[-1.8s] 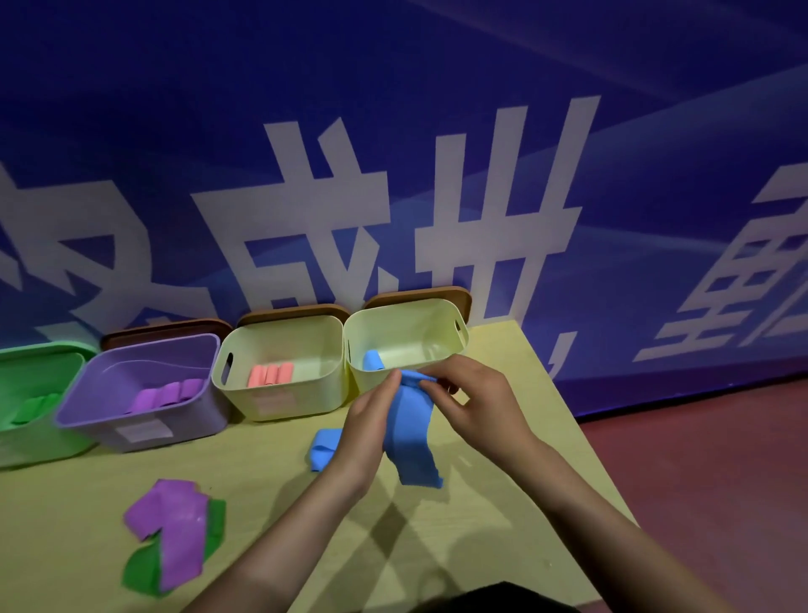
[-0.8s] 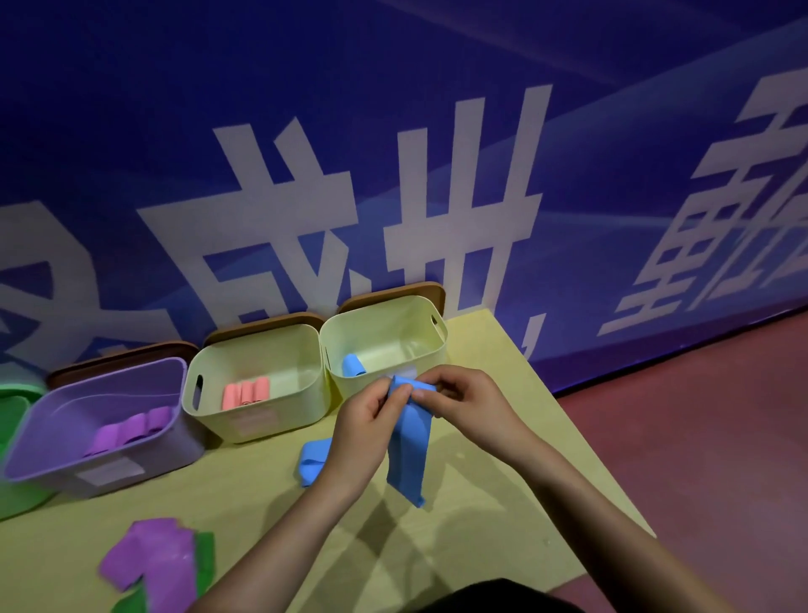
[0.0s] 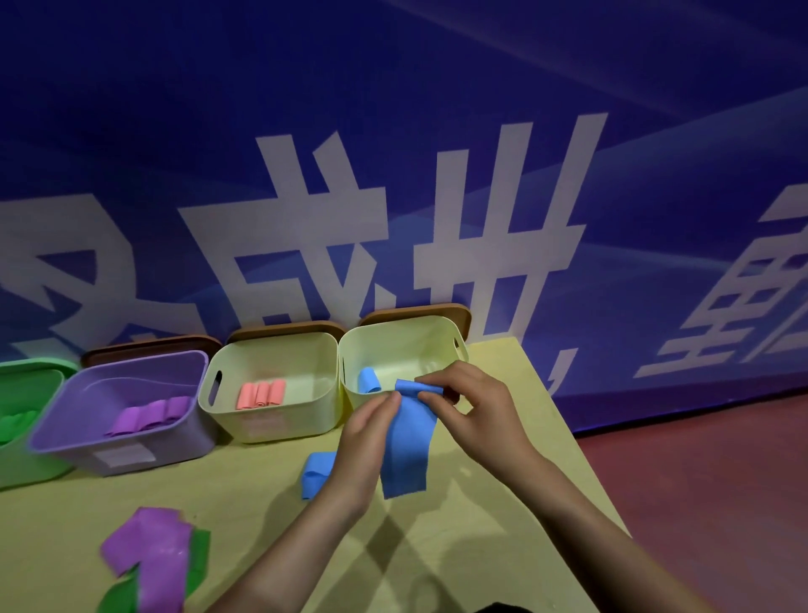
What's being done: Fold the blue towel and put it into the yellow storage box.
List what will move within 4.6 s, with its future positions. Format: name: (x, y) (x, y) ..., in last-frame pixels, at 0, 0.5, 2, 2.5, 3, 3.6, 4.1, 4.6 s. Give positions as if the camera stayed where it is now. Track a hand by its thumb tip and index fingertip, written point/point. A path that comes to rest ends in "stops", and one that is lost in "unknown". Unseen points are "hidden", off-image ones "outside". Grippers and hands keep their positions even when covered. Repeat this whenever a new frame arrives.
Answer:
blue towel strip: (408, 434) (412, 459) (390, 467) (433, 466) (413, 439) (426, 434) (421, 451) (444, 416)
left hand: (402, 391)/(416, 392) (412, 392)/(417, 411) (378, 418)/(401, 419) (437, 416)/(431, 430) (400, 384)/(427, 398) (409, 402)/(431, 405) (422, 403)/(415, 424) (455, 437)/(451, 420)
right hand: (423, 389)/(416, 380) (444, 398)/(428, 384) (406, 413)/(393, 400) (437, 423)/(444, 433) (425, 390)/(420, 385) (441, 402)/(428, 402) (434, 419)/(432, 430) (475, 379)/(465, 391)

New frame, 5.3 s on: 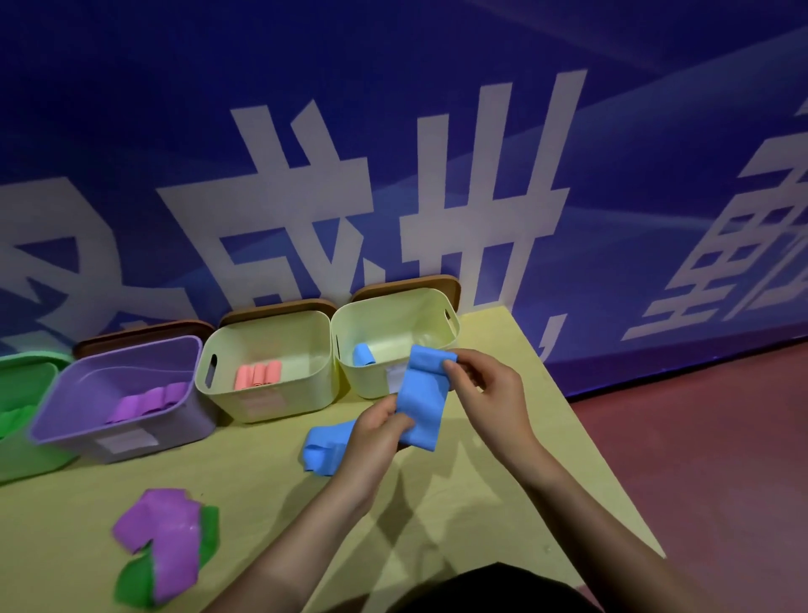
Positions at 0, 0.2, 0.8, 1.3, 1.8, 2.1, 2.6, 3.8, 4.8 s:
blue towel strip: (424, 394) (425, 393) (434, 409) (437, 390) (429, 376) (413, 383) (415, 396) (416, 387) (421, 383)
left hand: (418, 416)/(423, 415) (431, 380)/(439, 393) (430, 365)/(445, 379) (425, 365)/(443, 371) (422, 350)/(437, 359) (399, 352)/(425, 365) (404, 383)/(425, 386) (404, 384)/(429, 387) (410, 373)/(431, 397)
right hand: (450, 363)/(441, 360) (444, 367)/(438, 361) (459, 379)/(452, 359) (446, 367)/(436, 360) (437, 357)/(427, 351) (424, 374)/(410, 351) (431, 378)/(414, 385) (430, 389)/(425, 396) (427, 356)/(425, 390)

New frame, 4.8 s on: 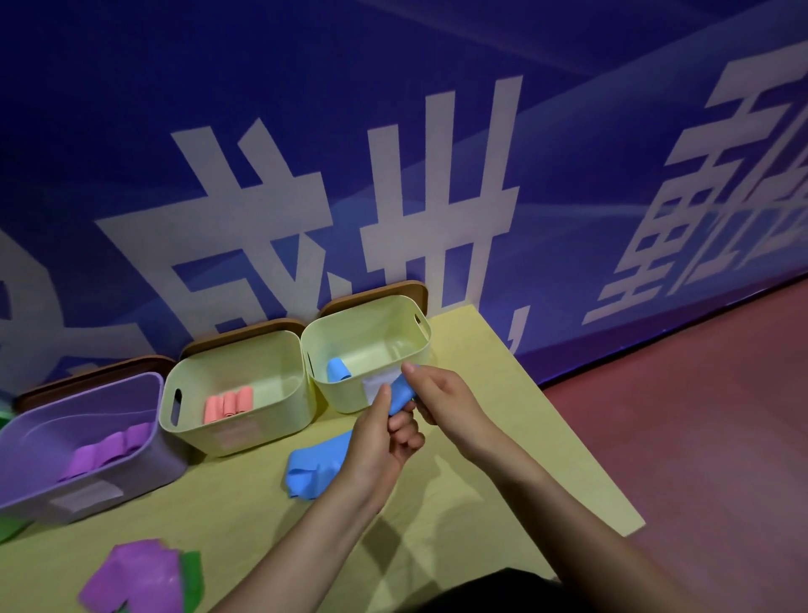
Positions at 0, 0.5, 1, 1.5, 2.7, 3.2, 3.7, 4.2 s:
blue towel strip: (400, 392) (404, 388) (386, 364) (361, 319) (352, 359) stops
left hand: (388, 383)/(412, 404) (389, 377)/(410, 398) (380, 376)/(389, 371) (303, 343)/(306, 342) (302, 351)/(304, 343) (303, 349)/(304, 342) (298, 349)/(302, 344) (276, 470)/(282, 466)
right hand: (403, 364)/(406, 398) (408, 362)/(405, 391) (395, 350)/(399, 375) (369, 321)/(369, 325) (358, 358)/(361, 356) (358, 350)/(363, 353) (336, 327)/(338, 328) (351, 445)/(352, 454)

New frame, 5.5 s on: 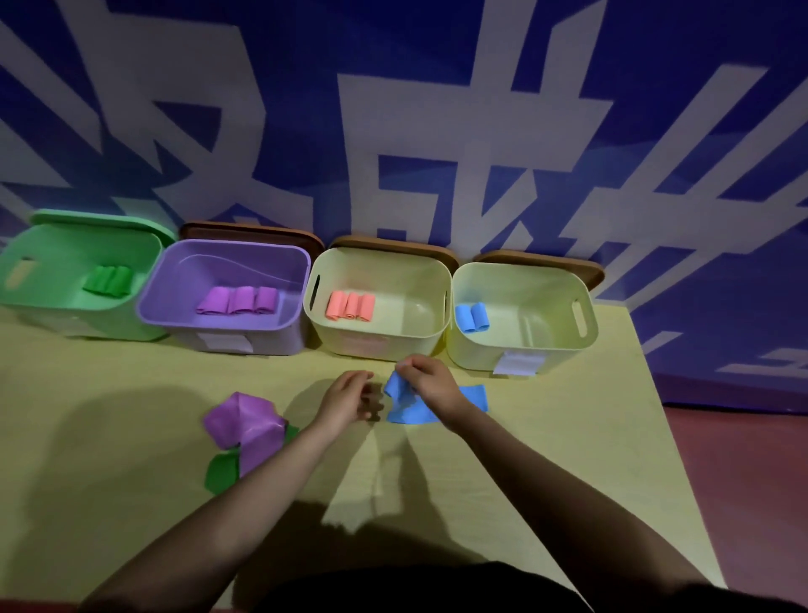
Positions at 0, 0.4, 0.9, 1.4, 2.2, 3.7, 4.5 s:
blue towel strip: (414, 402) (355, 387) (305, 425) (266, 371) (246, 359) (229, 346) (241, 338)
left hand: (364, 375)/(373, 377) (331, 338)/(348, 332) (266, 336)/(266, 356) (240, 315)/(243, 332) (210, 320)/(219, 336) (125, 237)/(156, 243) (112, 249)/(138, 251)
right hand: (400, 370)/(403, 384) (362, 316)/(352, 337) (277, 421)/(301, 393) (272, 367)/(296, 390) (227, 316)/(217, 335) (258, 408)/(275, 428) (339, 415)/(337, 433)

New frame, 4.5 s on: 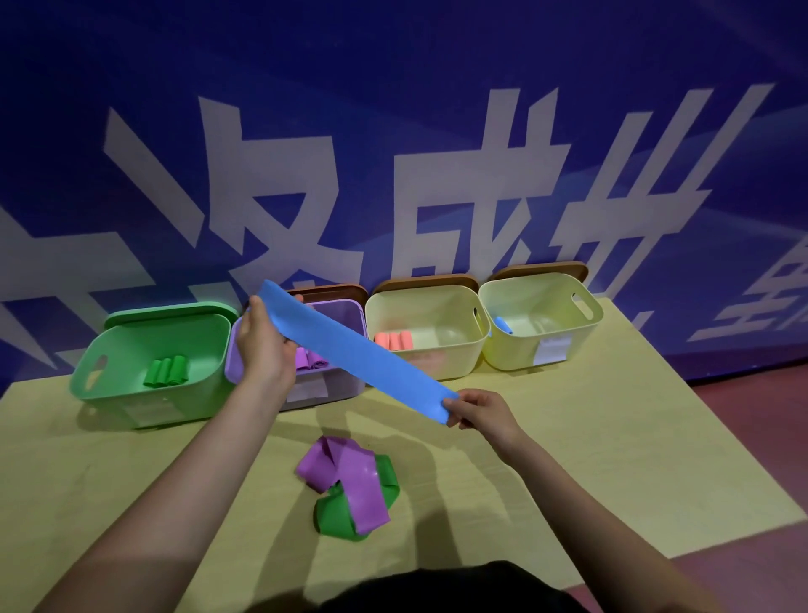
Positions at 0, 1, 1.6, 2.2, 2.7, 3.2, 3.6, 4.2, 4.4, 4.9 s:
blue towel strip: (357, 354) (391, 380) (400, 401) (399, 396) (403, 395) (398, 404) (396, 406) (401, 400) (403, 387) (398, 411)
left hand: (260, 298)/(278, 297) (370, 322)/(390, 324) (386, 342)/(407, 344) (390, 340)/(406, 341) (392, 340)/(411, 350) (400, 333)/(415, 344) (381, 341)/(406, 347) (399, 351)/(406, 365) (407, 346)/(400, 369) (402, 351)/(415, 362)
right hand: (444, 404)/(448, 417) (403, 322)/(405, 331) (426, 329)/(409, 322) (426, 343)/(404, 342) (414, 348)/(413, 352) (409, 343)/(412, 348) (411, 345)/(407, 342) (422, 347)/(410, 347) (418, 354)/(415, 357) (418, 354)/(405, 357)

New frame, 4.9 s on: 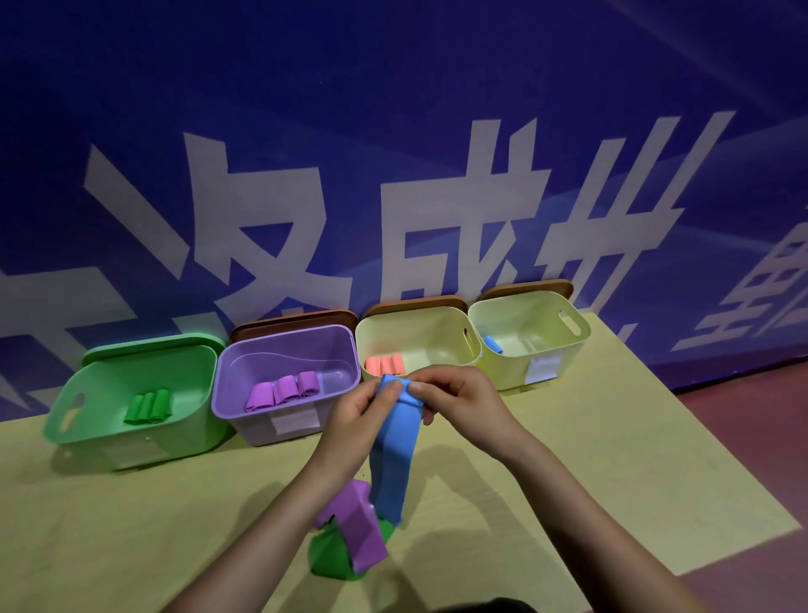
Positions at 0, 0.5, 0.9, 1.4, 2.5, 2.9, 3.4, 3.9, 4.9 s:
blue towel strip: (395, 446) (398, 443) (394, 439) (398, 436) (393, 432) (398, 426) (408, 409) (419, 415) (401, 433)
left hand: (397, 382)/(411, 394) (393, 370)/(413, 382) (388, 373)/(405, 379) (386, 377)/(401, 390) (378, 361)/(399, 376) (403, 360)/(416, 371) (399, 363)/(418, 367) (396, 360)/(428, 372) (403, 367)/(417, 378)
right hand: (413, 385)/(400, 388) (410, 382)/(411, 385) (409, 392)/(395, 382) (413, 387)/(406, 392) (416, 382)/(402, 363) (425, 375)/(410, 358) (426, 366)/(414, 372) (434, 359)/(428, 376) (421, 389)/(404, 368)

